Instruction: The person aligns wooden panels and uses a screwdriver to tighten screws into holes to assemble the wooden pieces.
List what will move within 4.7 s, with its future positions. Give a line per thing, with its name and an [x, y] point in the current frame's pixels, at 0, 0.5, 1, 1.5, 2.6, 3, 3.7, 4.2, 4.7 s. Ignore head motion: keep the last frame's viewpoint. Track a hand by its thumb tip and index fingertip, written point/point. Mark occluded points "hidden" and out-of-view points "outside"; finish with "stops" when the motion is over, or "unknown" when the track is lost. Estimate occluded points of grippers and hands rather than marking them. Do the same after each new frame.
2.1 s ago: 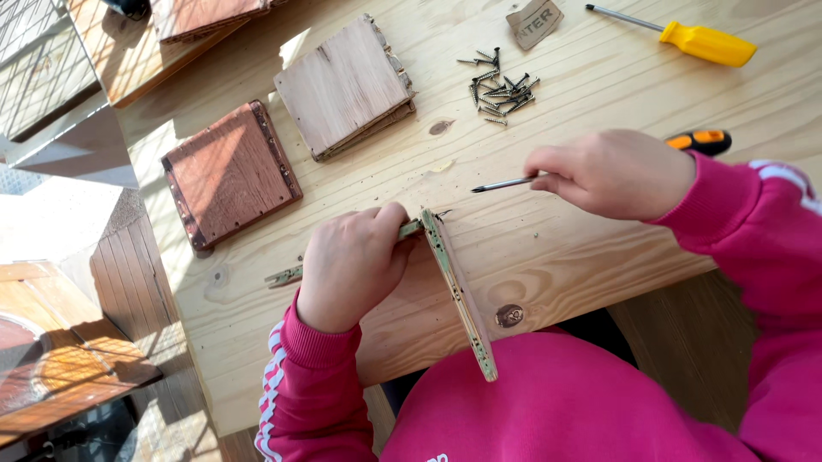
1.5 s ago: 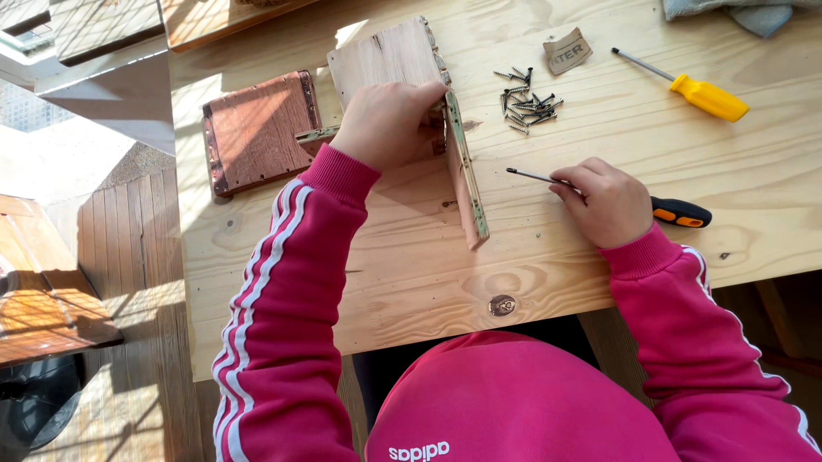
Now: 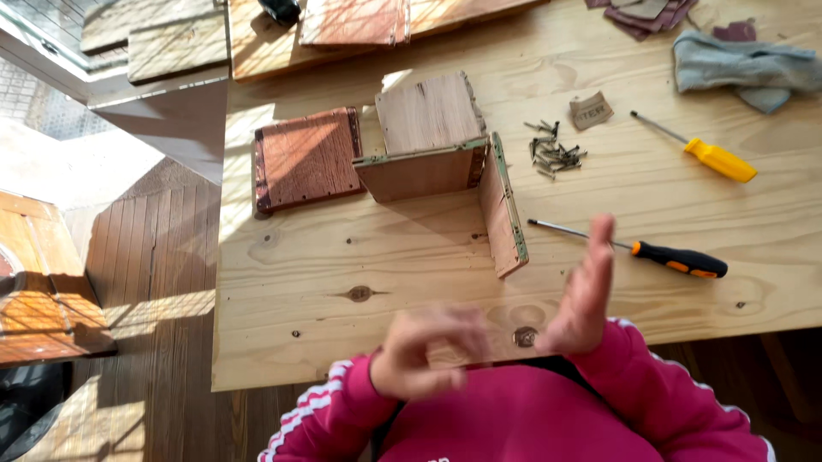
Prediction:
L-shaped joined plywood panels: [473, 180] [480, 203] [480, 199] [481, 198] [484, 213] [481, 212] [494, 228] stops
left hand: [453, 363]/[485, 308] [414, 213]/[399, 197] [413, 228]/[400, 215] [389, 216]/[381, 203] [386, 219]/[379, 208] [406, 233]/[397, 213] [396, 228]/[383, 195] [395, 229]/[380, 188] [389, 235]/[381, 186]
right hand: [521, 343]/[578, 255] [565, 235]/[575, 210] [573, 243]/[583, 217] [516, 279]/[548, 220] [554, 336]/[536, 238] [543, 325]/[523, 228] [518, 360]/[525, 245] [528, 369]/[562, 236] [552, 355]/[534, 237]

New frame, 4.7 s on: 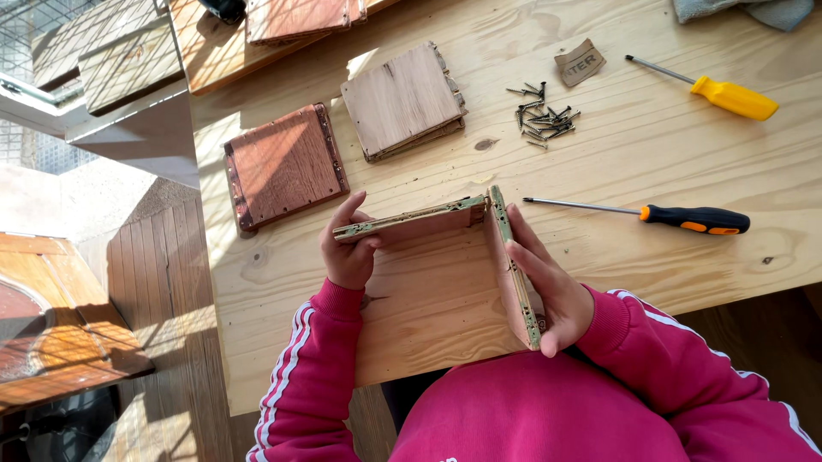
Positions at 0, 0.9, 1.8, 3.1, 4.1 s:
L-shaped joined plywood panels: [482, 234] [479, 231] [473, 214] stops
left hand: [372, 246]/[358, 193] [379, 239]/[372, 201] [389, 244]/[385, 228] [341, 228]/[351, 181] [363, 109]/[344, 93]
right hand: [557, 365]/[522, 238] [551, 353]/[504, 243] [577, 280]/[548, 227] [566, 189]/[549, 167] [558, 186]/[545, 159]

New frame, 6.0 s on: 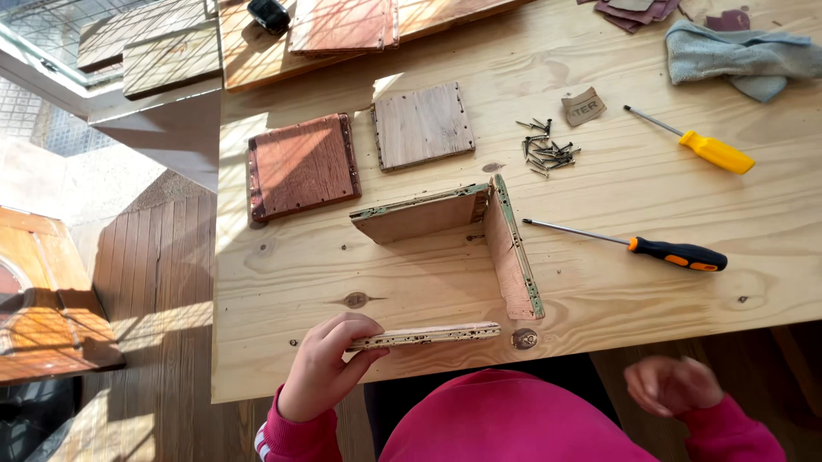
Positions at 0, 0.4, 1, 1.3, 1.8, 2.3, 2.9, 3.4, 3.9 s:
light plywood panel: [424, 335] [427, 326] [450, 320] [442, 321] [436, 324] [447, 324] [444, 328] [451, 332] [427, 314]
left hand: [385, 346]/[376, 334] [395, 345]/[385, 326] [414, 332]/[405, 318] [414, 344]/[392, 306] [215, 435]/[179, 461] [370, 415]/[374, 399] [411, 344]/[407, 319] [409, 346]/[409, 334] [394, 338]/[388, 325]
right hand: [648, 345]/[621, 372] [639, 359]/[598, 353] [505, 369]/[524, 282] [487, 351]/[496, 309] [495, 366]/[498, 309] [499, 357]/[505, 306] [490, 358]/[511, 299] [514, 378]/[549, 259] [517, 378]/[546, 261]

